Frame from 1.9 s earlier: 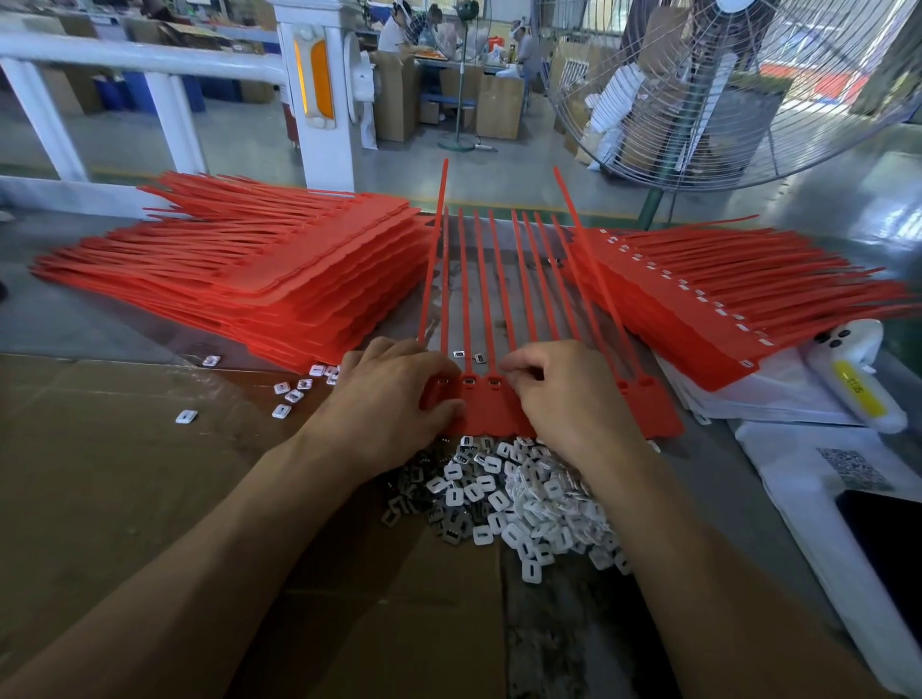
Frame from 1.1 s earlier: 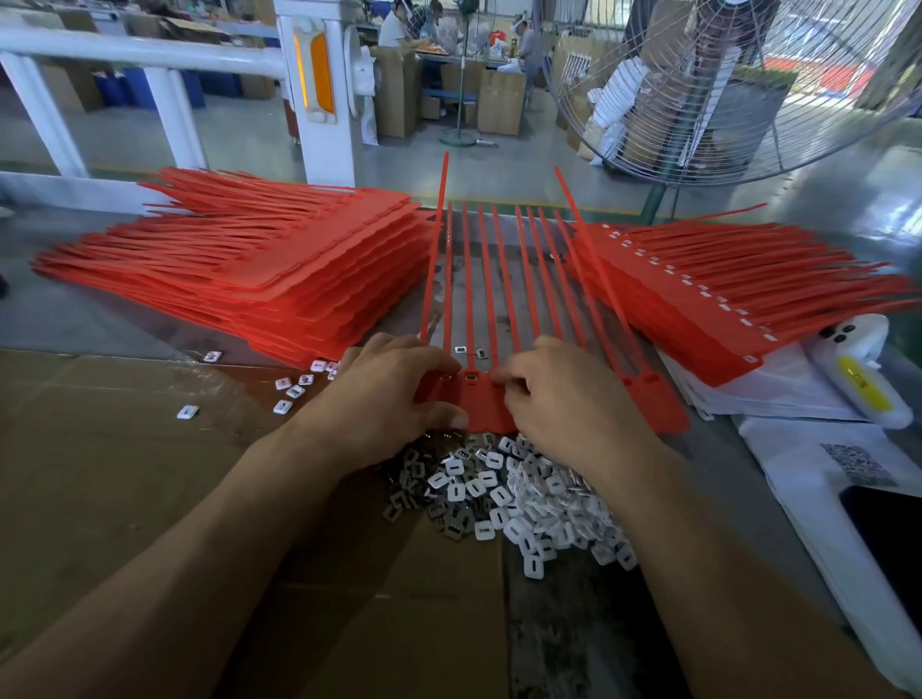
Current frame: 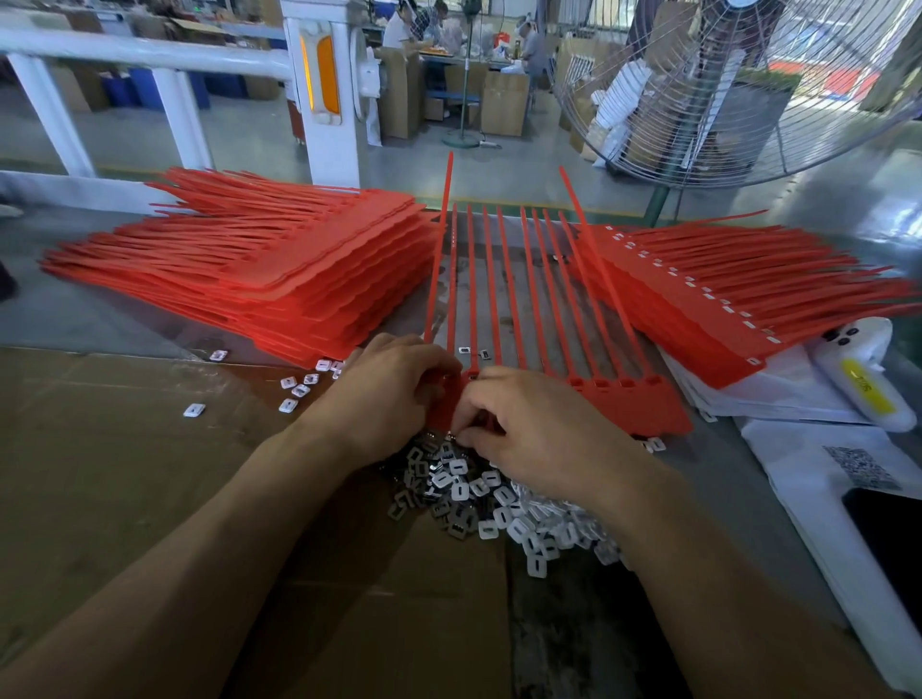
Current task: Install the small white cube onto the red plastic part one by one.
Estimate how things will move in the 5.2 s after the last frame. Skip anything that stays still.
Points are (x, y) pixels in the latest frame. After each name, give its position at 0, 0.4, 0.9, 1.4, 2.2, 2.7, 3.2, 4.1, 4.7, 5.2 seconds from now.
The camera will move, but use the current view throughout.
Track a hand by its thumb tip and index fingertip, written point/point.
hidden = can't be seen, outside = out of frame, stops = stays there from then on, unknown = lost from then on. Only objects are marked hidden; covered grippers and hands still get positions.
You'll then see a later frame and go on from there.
right hand: (455, 431)/(450, 430) (459, 432)/(460, 433) (438, 443)/(435, 435) (433, 444)/(441, 435) (503, 361)/(492, 351) (537, 347)/(532, 355) (530, 360)/(523, 372) (543, 369)/(520, 372) (450, 437)/(449, 432) (458, 403)/(457, 407)

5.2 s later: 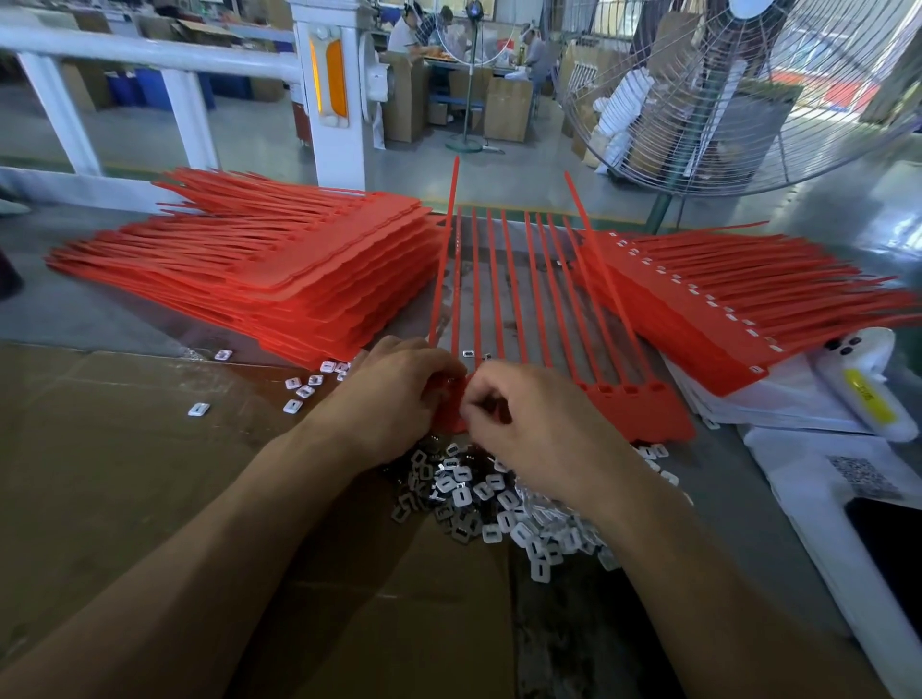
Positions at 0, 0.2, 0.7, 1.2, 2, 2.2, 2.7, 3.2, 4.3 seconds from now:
right hand: (462, 408)/(462, 412) (519, 370)/(514, 371) (557, 370)/(554, 380) (553, 374)/(553, 384) (478, 415)/(477, 419) (468, 453)/(456, 451) (463, 454)/(465, 453) (586, 365)/(580, 366) (588, 378)/(579, 391)

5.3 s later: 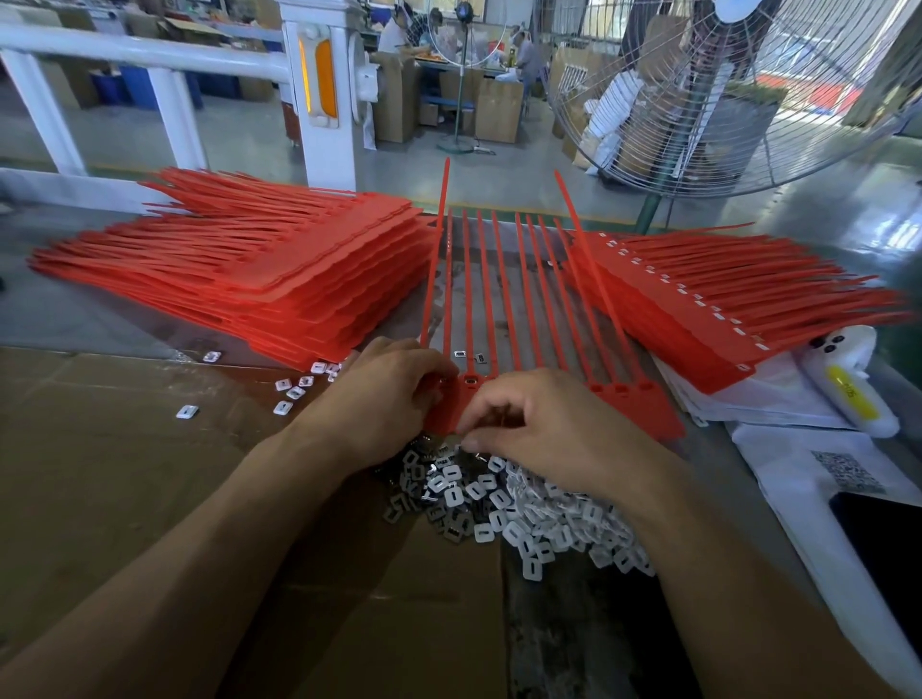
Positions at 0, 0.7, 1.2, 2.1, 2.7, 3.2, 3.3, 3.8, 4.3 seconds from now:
right hand: (462, 440)/(455, 436) (458, 430)/(461, 432) (602, 370)/(598, 375) (601, 373)/(591, 379) (594, 374)/(593, 382) (478, 432)/(475, 430) (460, 447)/(457, 443) (448, 447)/(461, 444) (468, 409)/(475, 409)

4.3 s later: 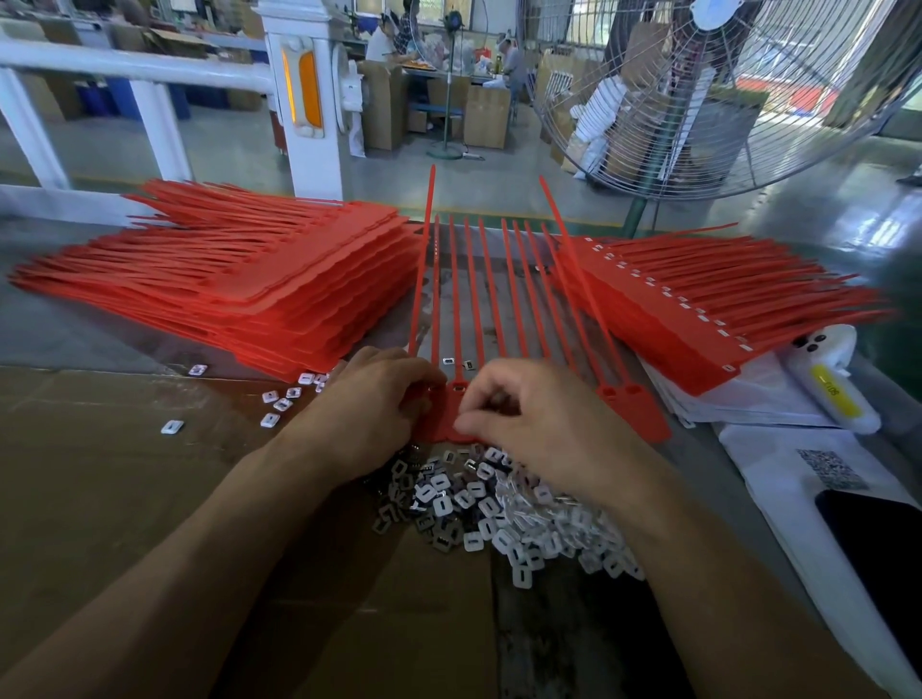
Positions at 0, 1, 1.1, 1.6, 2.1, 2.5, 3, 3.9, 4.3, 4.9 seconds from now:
right hand: (454, 421)/(462, 421) (613, 374)/(602, 374) (613, 375)/(601, 377) (617, 374)/(608, 373) (548, 389)/(542, 386) (450, 453)/(446, 446) (437, 452)/(448, 445) (451, 435)/(441, 430) (637, 363)/(626, 357) (634, 374)/(624, 373)

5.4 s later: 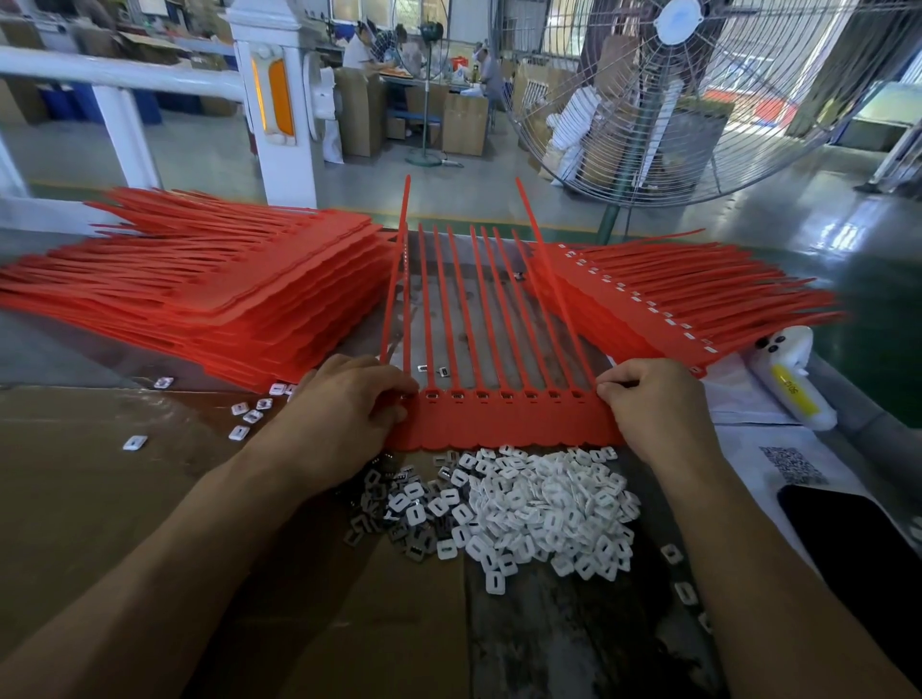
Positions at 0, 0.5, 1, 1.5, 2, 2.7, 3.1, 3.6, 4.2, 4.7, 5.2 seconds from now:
red plastic seal strip with long ties: (484, 362) (484, 362) (484, 362) (484, 362) (484, 362) (495, 372) stops
small white square insert: hidden hidden hidden hidden hidden (501, 469) (491, 418) (473, 407) (477, 394) (402, 388) (397, 419)
left hand: (400, 402)/(421, 375) (401, 401)/(421, 372) (402, 403)/(420, 375) (403, 401)/(421, 374) (403, 402)/(421, 375) (411, 406)/(431, 393) (423, 403)/(437, 390) (476, 424)/(482, 397) (477, 407)/(475, 388) (401, 395)/(407, 384) (395, 421)/(399, 412)
right hand: (607, 382)/(592, 382) (608, 368)/(596, 379) (622, 387)/(592, 387) (562, 368)/(550, 378) (502, 482)/(498, 454) (501, 473)/(506, 474) (494, 417)/(498, 419) (479, 408)/(479, 405) (480, 398)/(485, 384) (502, 421)/(502, 428) (492, 468)/(496, 453)

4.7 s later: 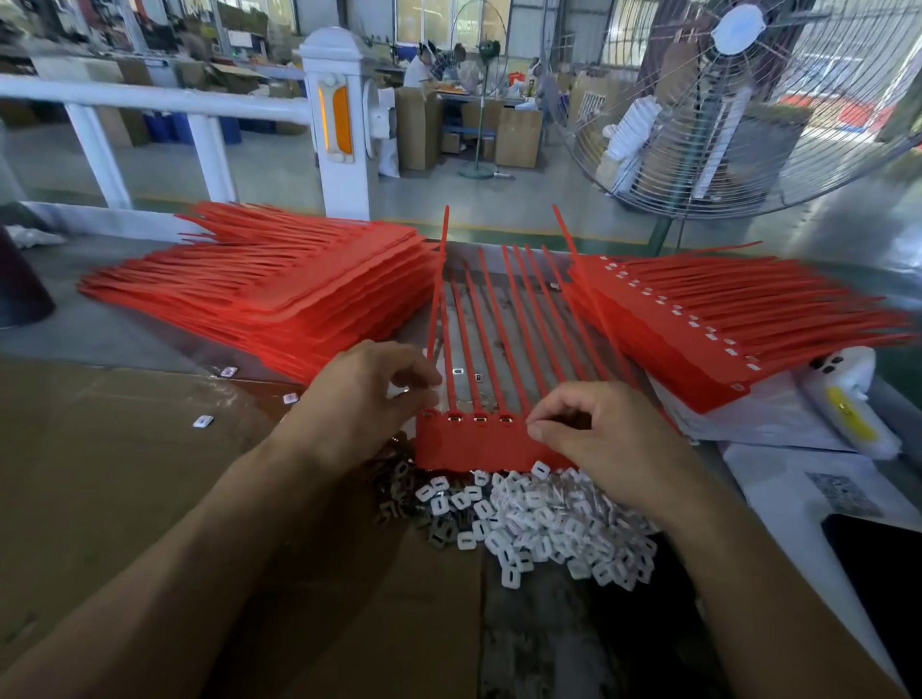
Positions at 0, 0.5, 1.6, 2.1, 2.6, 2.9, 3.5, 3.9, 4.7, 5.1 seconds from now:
small white square insert: (434, 388) (428, 417) hidden hidden (426, 421) hidden hidden hidden hidden hidden
small white square insert: hidden hidden hidden hidden (517, 404) (506, 402) (497, 416) (465, 396) (458, 417) (456, 423)
left hand: (433, 395)/(439, 385) (427, 419)/(431, 411) (437, 404)/(421, 409) (437, 400)/(417, 411) (439, 382)/(436, 393) (494, 413)/(493, 397) (500, 423)/(502, 403) (468, 395)/(470, 388) (455, 409)/(459, 399) (452, 416)/(466, 407)
right hand: (527, 425)/(527, 432) (515, 469)/(520, 455) (519, 466)/(528, 460) (530, 434)/(533, 434) (516, 413)/(509, 397) (508, 411)/(500, 388) (501, 408)/(498, 374) (515, 402)/(510, 395) (509, 417)/(505, 417) (510, 416)/(505, 414)

